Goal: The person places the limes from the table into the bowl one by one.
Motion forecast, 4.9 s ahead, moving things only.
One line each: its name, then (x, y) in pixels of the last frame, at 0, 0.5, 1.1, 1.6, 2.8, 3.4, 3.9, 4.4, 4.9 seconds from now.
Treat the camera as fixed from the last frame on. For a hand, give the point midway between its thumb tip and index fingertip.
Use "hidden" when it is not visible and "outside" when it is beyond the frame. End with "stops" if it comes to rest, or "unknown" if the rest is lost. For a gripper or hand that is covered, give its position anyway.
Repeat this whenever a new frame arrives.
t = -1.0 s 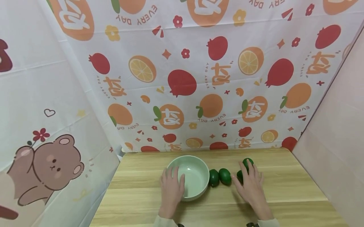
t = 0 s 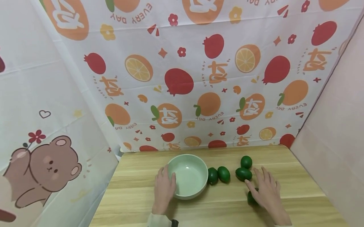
dark green lime: (253, 197) (253, 197) (253, 197) (254, 196) (252, 195) (253, 193) (252, 189) (246, 180) (241, 174)
right hand: (241, 175) (244, 184) (242, 190) (241, 192) (239, 195) (240, 193) (239, 189) (235, 179) (229, 173)

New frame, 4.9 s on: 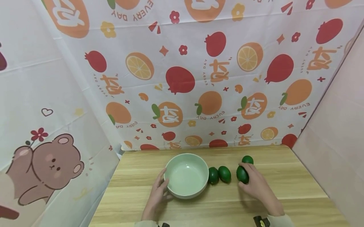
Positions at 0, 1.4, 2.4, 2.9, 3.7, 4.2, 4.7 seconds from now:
dark green lime: (243, 175) (215, 166) (192, 168) (187, 171) (183, 175) stops
right hand: (231, 173) (202, 165) (179, 169) (174, 170) (170, 175) (170, 176) (169, 178)

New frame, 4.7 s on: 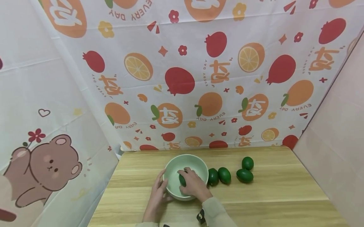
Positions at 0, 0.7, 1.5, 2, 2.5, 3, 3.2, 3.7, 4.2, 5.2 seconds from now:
right hand: (169, 181) (169, 178) (175, 164) (194, 152) (208, 153) (212, 158) (212, 162) (212, 168) (212, 172) (212, 168)

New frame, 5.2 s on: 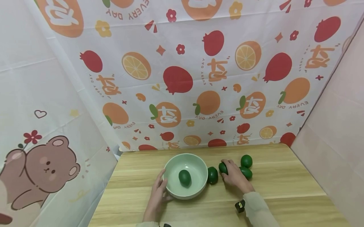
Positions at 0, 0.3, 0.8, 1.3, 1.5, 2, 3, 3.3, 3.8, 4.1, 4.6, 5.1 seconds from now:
dark green lime: (224, 169) (224, 164) (223, 157) (220, 153) (218, 153) (209, 156) (198, 164) (195, 166) (194, 168) (195, 169) (195, 171) (195, 172)
right hand: (212, 167) (213, 163) (214, 154) (209, 151) (206, 150) (195, 155) (185, 163) (183, 165) (181, 168) (182, 169) (182, 171) (182, 172)

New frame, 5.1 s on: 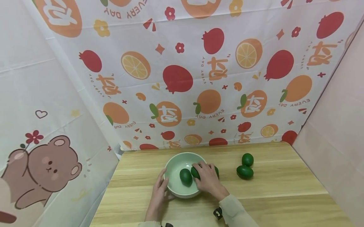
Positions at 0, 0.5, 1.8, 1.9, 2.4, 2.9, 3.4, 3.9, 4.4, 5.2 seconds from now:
right hand: (184, 173) (184, 173) (184, 176) (184, 176) (186, 175) (190, 166) (199, 159) (205, 160) (206, 165) (202, 171)

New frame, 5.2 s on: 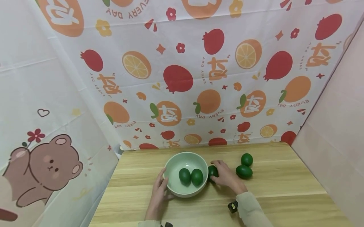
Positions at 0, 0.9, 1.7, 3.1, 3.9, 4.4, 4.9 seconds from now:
dark green lime: (213, 173) (211, 173) (211, 172) (218, 168) (215, 161) (209, 160) (203, 162)
right hand: (201, 170) (198, 173) (199, 174) (204, 168) (201, 161) (196, 159) (189, 161)

